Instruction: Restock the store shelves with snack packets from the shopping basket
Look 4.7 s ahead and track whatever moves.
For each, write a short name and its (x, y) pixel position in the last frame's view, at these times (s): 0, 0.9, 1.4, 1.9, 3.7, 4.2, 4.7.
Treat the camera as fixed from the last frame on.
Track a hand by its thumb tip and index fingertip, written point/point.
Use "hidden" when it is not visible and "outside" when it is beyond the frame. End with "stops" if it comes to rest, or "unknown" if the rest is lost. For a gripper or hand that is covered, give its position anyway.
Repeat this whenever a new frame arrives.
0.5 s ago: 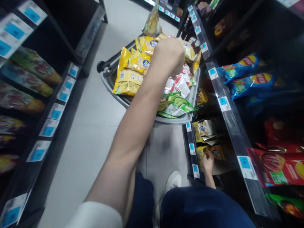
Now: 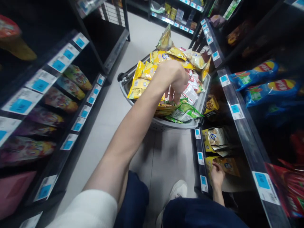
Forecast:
yellow snack packet with blue logo: (149, 72) (196, 91) (208, 97) (227, 101) (229, 172) (226, 166) (223, 166)
left hand: (187, 108)/(181, 99) (222, 76)/(229, 74) (233, 73)/(253, 72) (234, 70)/(266, 70) unknown
right hand: (214, 166)/(212, 163) (224, 140)/(228, 133) (202, 121)/(196, 134) (217, 124)/(218, 128) (225, 175)/(233, 175) (223, 167)/(228, 170) (224, 165)/(224, 169)

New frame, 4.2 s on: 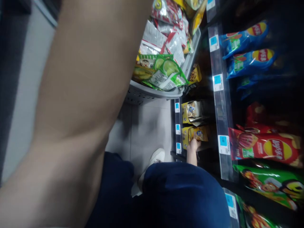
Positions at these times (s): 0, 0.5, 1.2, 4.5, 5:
yellow snack packet with blue logo: outside outside outside (194, 138) (195, 136)
right hand: (195, 135)/(198, 136) (197, 133)/(196, 136) (191, 134)/(191, 133) (187, 140)/(189, 138) unknown

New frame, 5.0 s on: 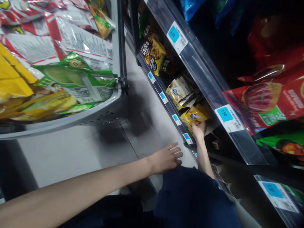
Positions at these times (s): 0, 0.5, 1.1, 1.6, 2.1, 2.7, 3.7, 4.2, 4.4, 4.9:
yellow snack packet with blue logo: (193, 120) (197, 115) hidden hidden hidden (192, 116) stops
yellow snack packet with blue logo: (12, 75) (12, 75) (12, 75) (12, 75) (18, 80) (114, 143) (151, 144) (148, 144) (145, 145) (136, 144)
left hand: (174, 166)/(177, 163) (173, 163)/(173, 162) (173, 161)/(175, 162) (129, 117)/(143, 111) outside (61, 166)/(68, 146) (145, 157)/(146, 150) (140, 159)/(138, 143) (141, 156)/(141, 143) (133, 150)/(135, 143)

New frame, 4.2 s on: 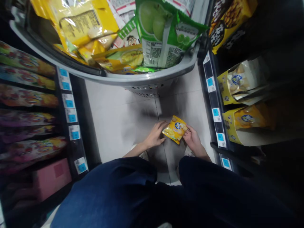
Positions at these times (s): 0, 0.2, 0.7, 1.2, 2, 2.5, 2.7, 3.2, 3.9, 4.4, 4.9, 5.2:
yellow snack packet with blue logo: (175, 129) (173, 128) (164, 124) (181, 131) (253, 122) (247, 121) (249, 119) (251, 118) (255, 119) (251, 117) (247, 119) (243, 121)
left hand: (167, 139)/(169, 125) (169, 137)/(173, 125) (164, 129)/(166, 123) (168, 137)/(175, 133) (166, 140)/(172, 140) (166, 140)/(171, 140) (166, 140)/(171, 140) (166, 139)/(171, 140) (166, 139)/(171, 139) (166, 139)/(171, 139) (158, 131)/(167, 131) (74, 63)/(81, 43)
right hand: (185, 124)/(184, 124) (183, 125)/(180, 124) (180, 126)/(173, 127) (184, 129)/(183, 125) (257, 123)/(262, 122) (249, 125)/(257, 121) (240, 121)/(237, 122) (236, 121)/(232, 119) (237, 120)/(237, 121) (245, 118)/(256, 113) unknown

